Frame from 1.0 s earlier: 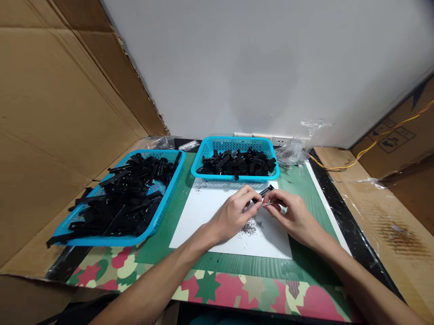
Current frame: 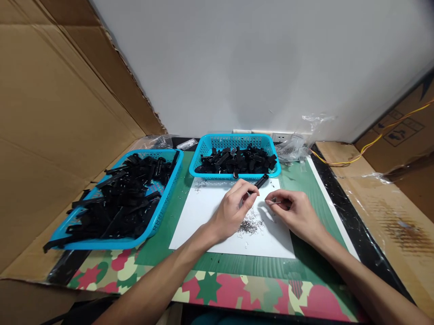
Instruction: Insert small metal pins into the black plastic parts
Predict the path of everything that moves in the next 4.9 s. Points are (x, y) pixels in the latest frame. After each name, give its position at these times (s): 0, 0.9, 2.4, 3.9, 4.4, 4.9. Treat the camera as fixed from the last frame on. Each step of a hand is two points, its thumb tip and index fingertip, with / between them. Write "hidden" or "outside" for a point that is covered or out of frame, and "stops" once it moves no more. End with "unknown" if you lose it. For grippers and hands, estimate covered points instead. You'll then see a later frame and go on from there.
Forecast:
black plastic part: (260, 183) (261, 185) (263, 189) (269, 191) (271, 193) (268, 208)
thin metal pick tool: (275, 202) (272, 215) (279, 208) (288, 221) (284, 213) (289, 222)
left hand: (257, 195)/(259, 198) (258, 197)/(261, 199) (262, 201)/(262, 205) (265, 205)/(267, 185) (265, 204)/(267, 187) (272, 216)/(268, 207)
right hand: (267, 202)/(265, 206) (273, 217)/(276, 226) (272, 203)/(267, 202) (275, 205)/(268, 208) (271, 206)/(268, 207) (277, 210)/(275, 214)

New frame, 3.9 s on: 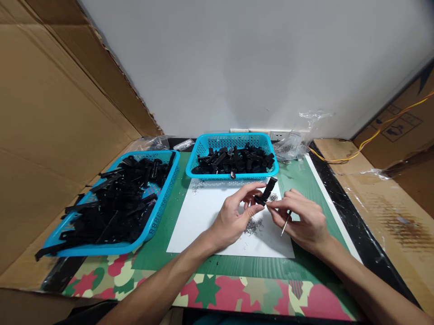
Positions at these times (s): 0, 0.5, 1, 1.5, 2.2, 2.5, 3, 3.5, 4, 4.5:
black plastic part: (267, 191) (268, 193) (266, 208) (269, 220) (269, 219) (274, 218) (263, 149) (259, 145) (255, 141) hidden
thin metal pick tool: (286, 222) (282, 214) (288, 222) (280, 221) (279, 200) (290, 193) (299, 176) (258, 228) (256, 224) (285, 194)
left hand: (263, 206)/(265, 185) (263, 205)/(264, 187) (270, 217)/(266, 208) (271, 225)/(271, 219) (270, 223)/(265, 225) (270, 221)/(270, 217) (258, 156)/(255, 151) (262, 167)/(251, 170) (258, 143)/(256, 140) (243, 147)/(252, 146)
right hand: (273, 206)/(265, 209) (269, 206)/(266, 208) (275, 210)/(273, 215) (277, 204)/(268, 205) (270, 209)/(272, 215) (278, 199)/(279, 202) (299, 177)/(288, 176) (257, 230)/(250, 226) (257, 222)/(258, 228) (282, 195)/(274, 194)

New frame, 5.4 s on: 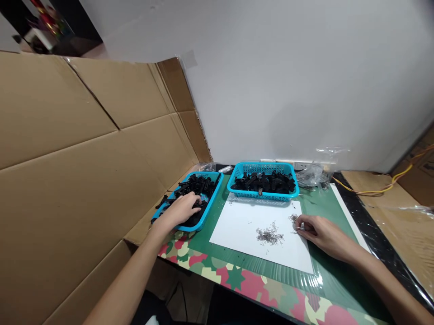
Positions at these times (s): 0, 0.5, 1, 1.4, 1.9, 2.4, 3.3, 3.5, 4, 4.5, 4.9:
black plastic part: hidden hidden (199, 177) (278, 193) (285, 204) (289, 211) (283, 207) (282, 203) (285, 212) (289, 224) (290, 227)
thin metal pick tool: (301, 227) (306, 214) (305, 206) (308, 210) hidden hidden hidden (311, 225) (319, 220) (317, 222) (311, 230)
left hand: (202, 208)/(201, 206) (210, 201)/(205, 200) (204, 179)/(201, 176) (271, 191)/(267, 191) (284, 208)/(286, 211) (290, 216)/(293, 222) (288, 215)/(290, 226) (286, 214)/(288, 222) (287, 218)/(289, 201) (295, 235)/(294, 225) (295, 237)/(292, 231)
right hand: (299, 229)/(299, 234) (304, 217)/(304, 218) (299, 214)/(302, 212) (299, 212)/(300, 211) (298, 215)/(299, 211) (295, 223)/(294, 221) (292, 220)/(289, 218) (291, 215)/(292, 221) (302, 210)/(306, 218) (302, 221)/(303, 226) (303, 226)/(303, 232)

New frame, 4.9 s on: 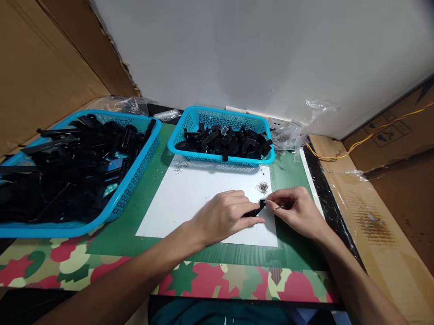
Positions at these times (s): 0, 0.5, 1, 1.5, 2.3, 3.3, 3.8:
black plastic part: (257, 209) (257, 209) (256, 209) (257, 213) (255, 213) (255, 212) (249, 197)
thin metal pick tool: (279, 208) (272, 213) (271, 214) (274, 213) (277, 188) (278, 188) (287, 181)
left hand: (263, 223)/(258, 212) (264, 222)/(256, 214) (261, 220)/(255, 214) (262, 223)/(254, 220) (260, 222)/(255, 219) (259, 219)/(256, 218) (255, 201)/(257, 196)
right hand: (270, 205)/(268, 210) (270, 205)/(268, 213) (268, 205)/(266, 214) (271, 209)/(263, 212) (265, 191)/(269, 202) (265, 193)/(273, 204) (275, 183)/(275, 195)

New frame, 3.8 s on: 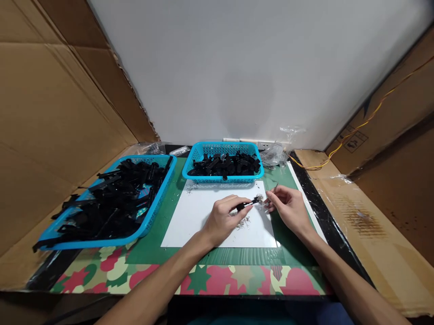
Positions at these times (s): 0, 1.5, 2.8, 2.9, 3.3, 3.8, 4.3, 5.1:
black plastic part: (247, 204) (242, 185) (250, 198) (250, 198) (249, 196) (249, 192) (250, 197) (247, 198)
thin metal pick tool: (275, 189) (254, 217) (258, 209) (258, 208) (265, 210) (266, 213) stops
left hand: (251, 207)/(253, 203) (242, 194)/(248, 195) (250, 207)/(250, 213) (250, 207)/(251, 213) (249, 209)/(251, 210) (252, 213)/(251, 206) (250, 213)/(253, 210) (246, 212)/(247, 212)
right hand: (264, 191)/(268, 201) (251, 221)/(248, 222) (254, 208)/(254, 211) (255, 208)/(255, 210) (255, 208)/(256, 213) (254, 208)/(254, 212) (254, 209)/(254, 214) (247, 212)/(248, 218)

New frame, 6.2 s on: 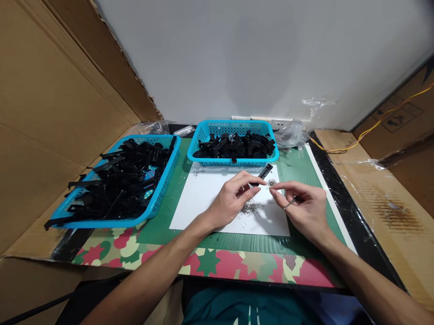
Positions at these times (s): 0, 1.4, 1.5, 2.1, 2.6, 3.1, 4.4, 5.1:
black plastic part: (263, 173) (266, 184) (266, 182) (261, 185) (261, 189) (257, 194) (241, 156) (231, 142)
thin metal pick tool: (290, 203) (281, 207) (280, 203) (279, 199) (275, 188) (272, 177) (287, 175) (279, 191)
left hand: (260, 188)/(267, 185) (263, 196)/(262, 181) (263, 192)/(263, 181) (262, 190)/(262, 183) (257, 193)/(261, 190) (259, 196)/(261, 195) (245, 161)/(246, 154) (237, 138)/(240, 137)
right hand: (273, 191)/(270, 191) (265, 196)/(262, 198) (265, 195)/(262, 195) (267, 188)/(263, 190) (280, 180)/(267, 178) (261, 183)/(265, 178) (289, 176)/(281, 180) (275, 194)/(270, 198)

